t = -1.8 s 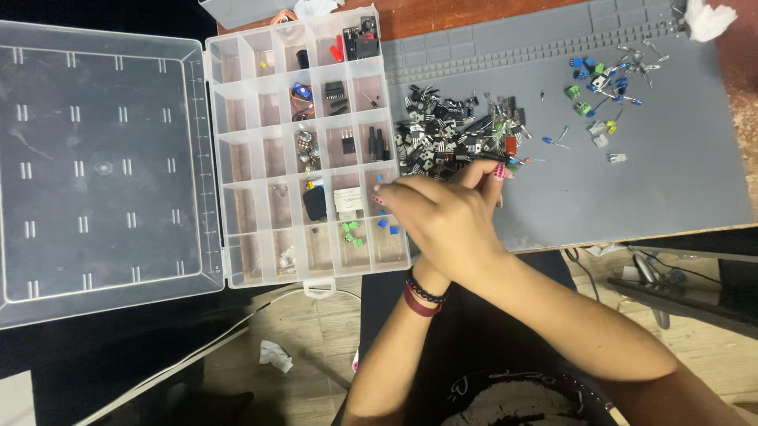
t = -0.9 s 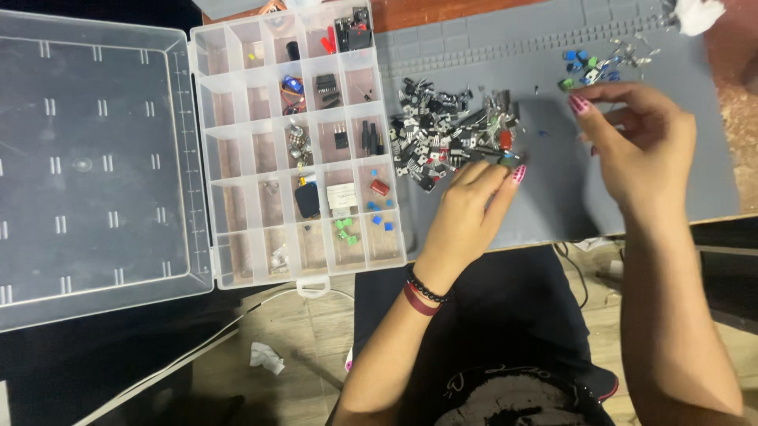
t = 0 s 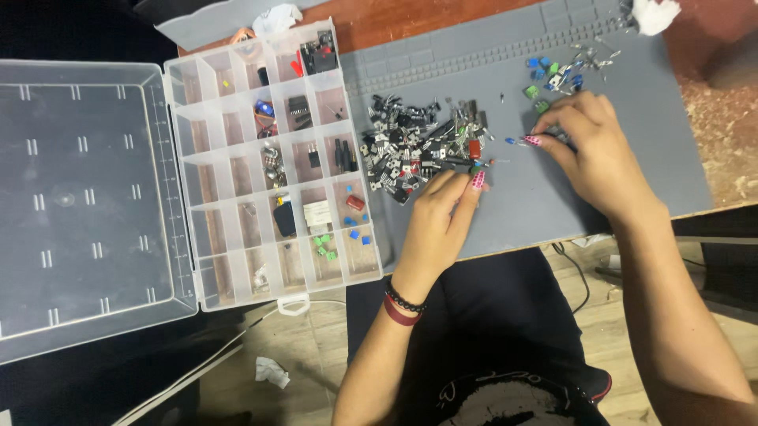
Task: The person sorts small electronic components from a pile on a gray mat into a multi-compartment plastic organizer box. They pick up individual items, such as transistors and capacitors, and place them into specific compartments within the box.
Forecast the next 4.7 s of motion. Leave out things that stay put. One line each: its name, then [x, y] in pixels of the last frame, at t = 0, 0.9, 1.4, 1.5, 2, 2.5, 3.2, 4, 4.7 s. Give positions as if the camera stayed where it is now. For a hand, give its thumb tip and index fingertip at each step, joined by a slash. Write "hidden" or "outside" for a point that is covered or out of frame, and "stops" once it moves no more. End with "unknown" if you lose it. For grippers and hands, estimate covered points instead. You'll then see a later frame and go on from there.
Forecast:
small component with thin wire leads: hidden [457, 164] [448, 172] [446, 174] [463, 167] [461, 167] [471, 170] [461, 174] [469, 175]
left hand: [475, 185]/[485, 195] [450, 166]/[450, 153] [436, 171]/[445, 183] [433, 170]/[444, 184] [451, 171]/[454, 165] [457, 175]/[462, 181] [469, 181]/[468, 171] [451, 172]/[452, 175] [458, 175]/[466, 180]
right hand: [536, 140]/[539, 130] [488, 149]/[505, 130] [482, 161]/[477, 156] [467, 174]/[464, 166] [470, 163]/[464, 180] [468, 165]/[466, 182] [477, 165]/[471, 184] [477, 163]/[465, 190] [484, 165]/[473, 195]

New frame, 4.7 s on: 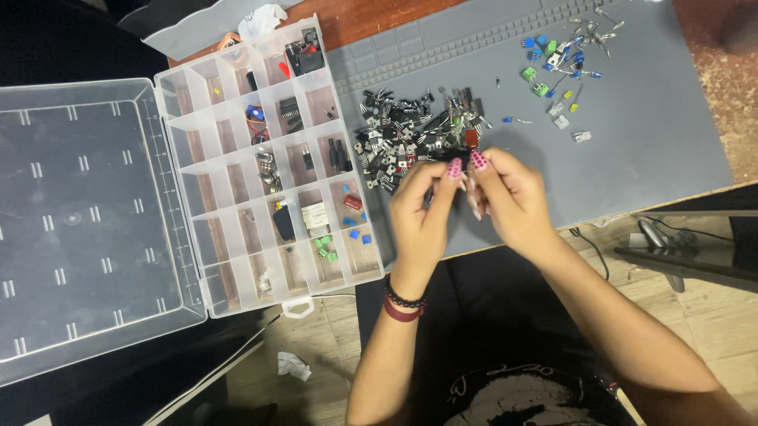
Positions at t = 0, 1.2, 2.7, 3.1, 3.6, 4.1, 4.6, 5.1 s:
small component with thin wire leads: [465, 169] [453, 172] [450, 164] [474, 161] [465, 161] [478, 157] [469, 160] [466, 170]
left hand: [453, 170]/[462, 175] [444, 167]/[454, 192] [439, 166]/[448, 151] [468, 173]/[440, 148] [468, 175]/[455, 158] [472, 171]/[468, 164] [461, 170]/[475, 174] [458, 173]/[467, 197]
right hand: [481, 157]/[472, 189] [468, 169]/[461, 200] [463, 170]/[455, 180] [482, 156]/[476, 141] [469, 164]/[471, 170] [485, 152]/[484, 164] [478, 162]/[485, 161] [474, 170]/[471, 194]

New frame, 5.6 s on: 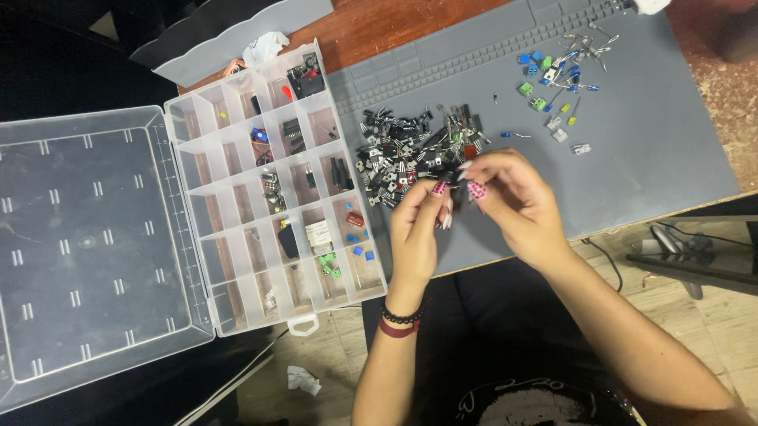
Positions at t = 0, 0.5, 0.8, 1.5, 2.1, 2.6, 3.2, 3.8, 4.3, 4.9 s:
small component with thin wire leads: [456, 185] [462, 188] [462, 185] [457, 188] [470, 171] [487, 143] hidden hidden [461, 190] [455, 190]
left hand: [438, 186]/[452, 203] [457, 192]/[470, 211] [457, 191]/[469, 214] [455, 191]/[468, 211] [450, 183]/[471, 201] [422, 179]/[446, 188] [404, 181]/[426, 190] [410, 180]/[433, 190] [450, 185]/[451, 189] [441, 184]/[451, 196]
right hand: [476, 188]/[466, 171] [469, 190]/[463, 187] [469, 187]/[469, 192] [462, 195]/[466, 185] [473, 175]/[474, 171] [499, 155]/[500, 145] [455, 192]/[456, 179] [458, 185]/[462, 183] [461, 193]/[479, 168] [471, 198]/[472, 186]

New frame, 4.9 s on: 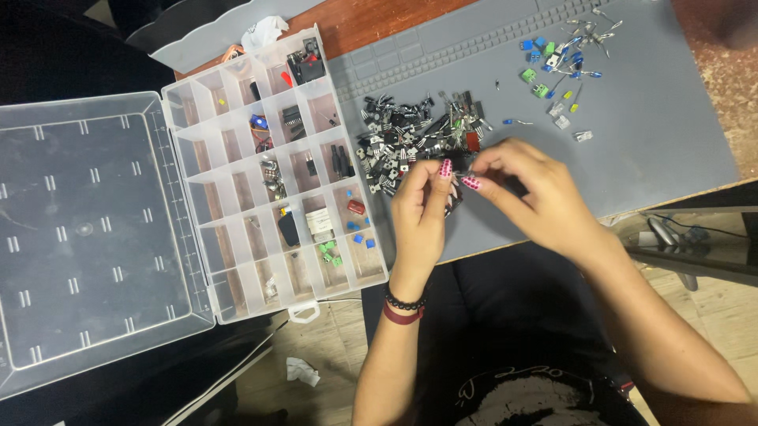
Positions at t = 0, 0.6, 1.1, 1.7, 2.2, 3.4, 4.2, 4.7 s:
small component with thin wire leads: [457, 175] [468, 175] [466, 177] [461, 171] [459, 178] [461, 187] [442, 167] [254, 181]
left hand: [443, 169]/[453, 182] [453, 174]/[462, 182] [451, 174]/[464, 183] [450, 174]/[460, 196] [449, 174]/[455, 208] [451, 177]/[452, 214] [411, 176]/[435, 199] [435, 189]/[445, 171]
right hand: [473, 184]/[474, 172] [481, 173]/[465, 183] [480, 169]/[466, 188] [469, 171]/[470, 172] [470, 179]/[465, 173] [474, 189]/[473, 181] [460, 166]/[463, 171] [263, 177]/[264, 176]

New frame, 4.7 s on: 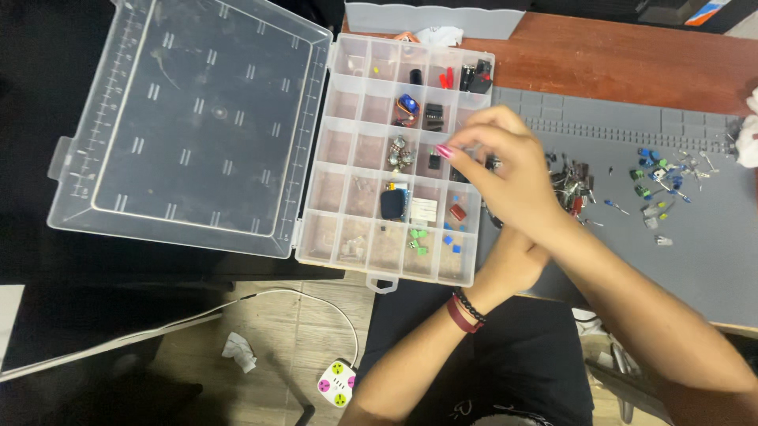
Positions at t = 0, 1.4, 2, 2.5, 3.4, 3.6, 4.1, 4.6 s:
blue LED with bent leads: [610, 204] [610, 204] [610, 204] [608, 206] [605, 210] [596, 217] [572, 234] [572, 233]
left hand: [559, 227]/[569, 217] [575, 226]/[572, 241] [577, 214]/[577, 237] [573, 211]/[575, 237] [583, 218]/[588, 208] [587, 222]/[593, 231] [582, 222]/[584, 234] [591, 216]/[580, 251]
right hand: [446, 148]/[449, 148] [696, 203]/[696, 211] [634, 216]/[658, 209] [623, 212]/[634, 212] [610, 227]/[626, 205] [589, 235]/[600, 207] [596, 233]/[585, 238] [591, 236]/[575, 246]

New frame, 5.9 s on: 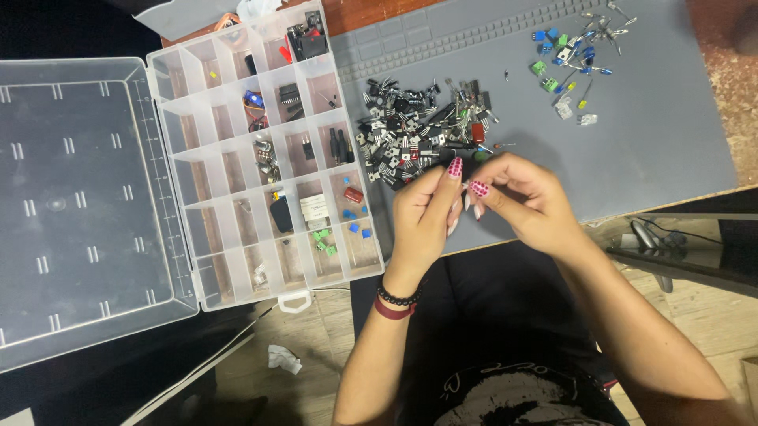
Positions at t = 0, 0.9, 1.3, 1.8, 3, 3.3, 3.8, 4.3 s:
left hand: [455, 165]/[454, 215] [467, 172]/[463, 210] [463, 169]/[468, 202] [467, 167]/[467, 200] [466, 173]/[452, 210] stops
right hand: [478, 189]/[467, 189] [479, 181]/[469, 189] [480, 175]/[471, 192] [474, 170]/[474, 187] [478, 180]/[480, 184] [480, 179]/[480, 181] [495, 178]/[497, 177] [492, 182]/[490, 189]

